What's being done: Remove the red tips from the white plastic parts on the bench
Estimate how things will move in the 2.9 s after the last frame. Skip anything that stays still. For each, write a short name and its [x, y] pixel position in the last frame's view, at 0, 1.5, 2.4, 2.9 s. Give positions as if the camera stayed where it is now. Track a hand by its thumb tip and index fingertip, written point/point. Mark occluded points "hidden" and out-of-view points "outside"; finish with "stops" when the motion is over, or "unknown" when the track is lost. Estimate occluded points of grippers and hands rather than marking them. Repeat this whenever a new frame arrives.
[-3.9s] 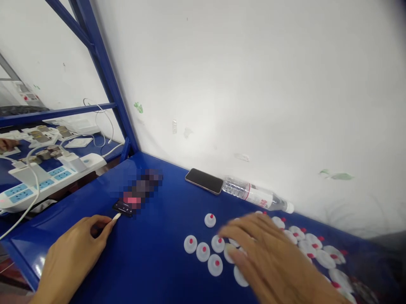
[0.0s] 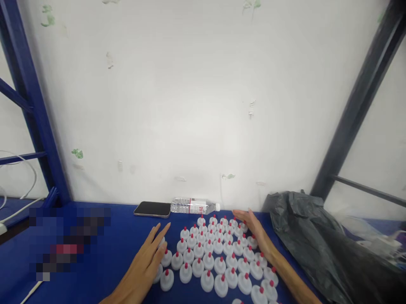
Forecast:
bunch of red-tipped white caps: [216, 255] [209, 260] [205, 255] [212, 262]
left hand: [165, 239]/[171, 222] [175, 233]/[179, 220] [176, 237]/[180, 221] [175, 240]/[179, 223]
right hand: [242, 212]/[235, 213] [241, 223]/[238, 222] [234, 231]/[228, 229] [231, 229]/[226, 227]

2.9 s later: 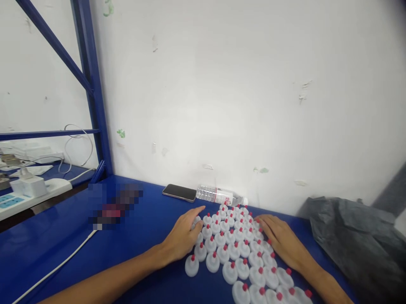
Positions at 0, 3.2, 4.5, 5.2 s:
white plastic cap with red tip: hidden [190, 255] [178, 268] [178, 268]
left hand: [202, 221]/[205, 207] [188, 245]/[186, 249] [169, 222]/[168, 224] [189, 214]/[186, 220]
right hand: [261, 224]/[254, 222] [192, 247]/[188, 228] [174, 270]/[175, 265] [188, 241]/[193, 220]

